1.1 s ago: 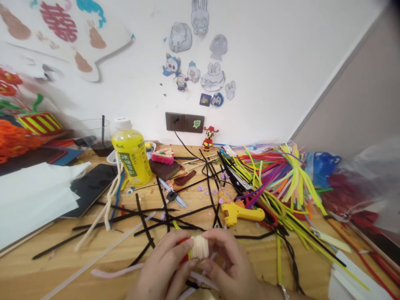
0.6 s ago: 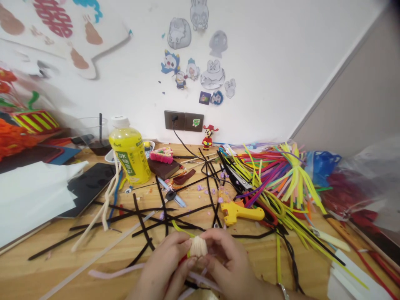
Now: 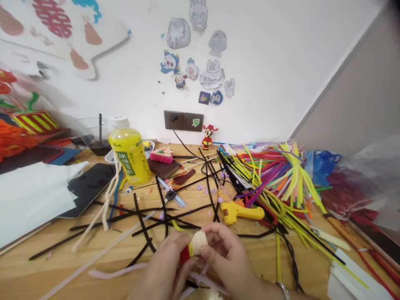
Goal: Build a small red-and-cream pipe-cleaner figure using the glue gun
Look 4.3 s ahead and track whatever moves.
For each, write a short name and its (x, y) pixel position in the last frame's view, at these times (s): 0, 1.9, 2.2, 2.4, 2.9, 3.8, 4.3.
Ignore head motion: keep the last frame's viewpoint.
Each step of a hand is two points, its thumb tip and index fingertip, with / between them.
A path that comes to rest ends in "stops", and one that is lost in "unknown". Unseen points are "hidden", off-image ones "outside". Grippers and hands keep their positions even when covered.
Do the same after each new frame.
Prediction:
red-and-cream pipe-cleaner figure: (194, 247) (196, 257) (196, 246) (196, 248) (189, 245) stops
right hand: (200, 248)/(201, 235) (207, 245)/(206, 249) (201, 247)/(195, 236) (199, 250)/(193, 244) (196, 257)/(195, 235) (197, 258)/(195, 241) (198, 256)/(195, 244)

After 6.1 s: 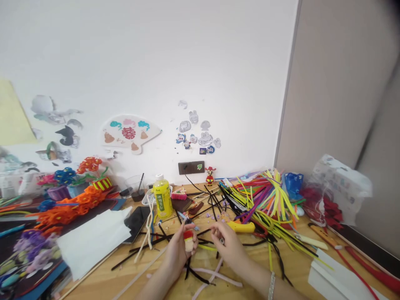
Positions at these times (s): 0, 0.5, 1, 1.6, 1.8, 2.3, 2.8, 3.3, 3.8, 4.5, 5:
red-and-cream pipe-cleaner figure: (188, 240) (191, 229) (192, 231) (207, 243) (208, 243) (204, 237) (199, 231) (204, 238) (208, 245) (206, 248) (208, 244)
short yellow pipe cleaner: (270, 257) (270, 257) (270, 257) (270, 257) (270, 257) (272, 263) (273, 270) (211, 245) (208, 247) stops
left hand: (189, 226)/(195, 228) (197, 234)/(195, 221) (197, 233)/(193, 224) (207, 251)/(209, 241) (206, 249)/(209, 240) (206, 237)/(203, 232) (200, 233)/(198, 228) (204, 239)/(202, 230) (206, 241)/(205, 238) (205, 241)/(202, 246) (206, 256)/(205, 243)
right hand: (216, 236)/(209, 232) (202, 295)/(206, 272) (209, 259)/(208, 259) (210, 248)/(207, 241) (211, 246)/(207, 241) (223, 247)/(218, 239) (276, 269)/(272, 271) (218, 245)/(217, 247) (213, 248)/(212, 249) (207, 250)/(207, 246) (209, 245)/(211, 242)

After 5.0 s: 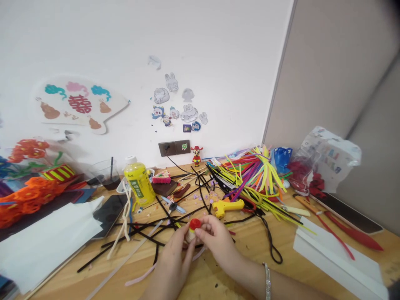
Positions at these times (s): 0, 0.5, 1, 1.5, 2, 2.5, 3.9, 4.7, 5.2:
red-and-cream pipe-cleaner figure: (193, 229) (192, 228) (195, 235) (195, 229) (192, 231) (190, 230) (193, 235) (196, 236) (198, 241)
short yellow pipe cleaner: (191, 231) (192, 229) (194, 235) (194, 231) (191, 233) (190, 233) (191, 236) (197, 235) (198, 242)
left hand: (192, 241)/(191, 227) (196, 232)/(195, 224) (195, 234)/(201, 234) (193, 234)/(196, 230) (193, 238)/(192, 229) (191, 237)/(194, 230) (195, 236)/(202, 238) (196, 235)/(203, 234) (197, 238)/(202, 250)
right hand: (194, 231)/(196, 227) (199, 233)/(193, 228) (198, 238)/(193, 231) (197, 233)/(195, 228) (194, 235)/(198, 239) (195, 236)/(193, 245) (196, 237)/(191, 231) (201, 231)/(200, 235) (200, 240)/(194, 233)

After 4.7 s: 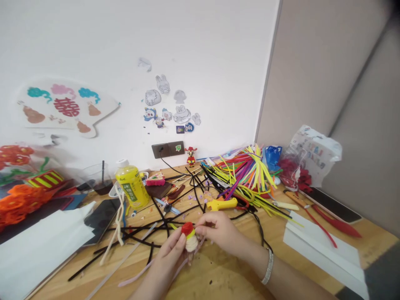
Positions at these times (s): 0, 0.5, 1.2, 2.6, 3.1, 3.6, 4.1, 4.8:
left hand: (189, 236)/(196, 234) (190, 238)/(196, 250) (190, 235)/(196, 230) (193, 234)/(191, 234) (193, 237)/(189, 237) (192, 238)/(191, 233) stops
right hand: (194, 231)/(194, 235) (193, 240)/(188, 234) (191, 235)/(188, 234) (190, 240)/(188, 235) (190, 243)/(185, 237) (192, 239)/(187, 235) (195, 237)/(190, 239) (209, 211)/(211, 224)

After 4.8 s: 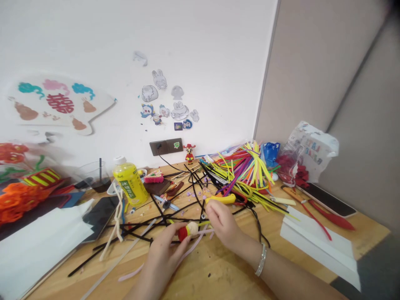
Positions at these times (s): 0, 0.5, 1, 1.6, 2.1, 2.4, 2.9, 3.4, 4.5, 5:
left hand: (187, 236)/(187, 228) (190, 240)/(192, 230) (191, 241)/(190, 228) (186, 237)/(182, 221) (186, 239)/(181, 223) (187, 240)/(185, 223) (191, 242)/(189, 227) stops
right hand: (208, 207)/(209, 220) (190, 235)/(190, 233) (191, 235)/(192, 237) (188, 229)/(184, 227) (187, 232)/(184, 226) (188, 235)/(185, 227) (194, 240)/(190, 229) (195, 240)/(190, 229) (189, 235)/(189, 238) (192, 233)/(193, 236)

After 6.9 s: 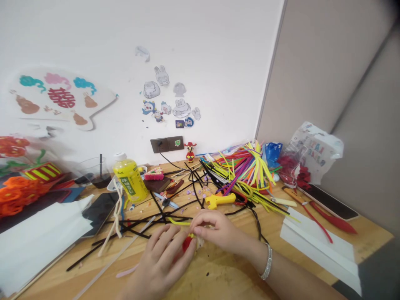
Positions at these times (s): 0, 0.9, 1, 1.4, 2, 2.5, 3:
red-and-cream pipe-cleaner figure: (190, 242) (191, 234) (191, 233) (189, 233) (186, 228) (179, 225) (185, 232)
short yellow pipe cleaner: (191, 238) (188, 235) (188, 233) (189, 233) (180, 228) (176, 225) (187, 231)
left hand: (181, 246)/(194, 244) (183, 240)/(188, 232) (184, 239)/(188, 230) (184, 242)/(187, 228) (187, 226)/(187, 228) (182, 228)/(178, 224) (194, 238)/(185, 234)
right hand: (194, 230)/(189, 233) (188, 243)/(186, 228) (188, 243)/(188, 229) (188, 241)/(188, 225) (197, 215)/(196, 211) (197, 217)/(195, 217) (191, 231)/(189, 235)

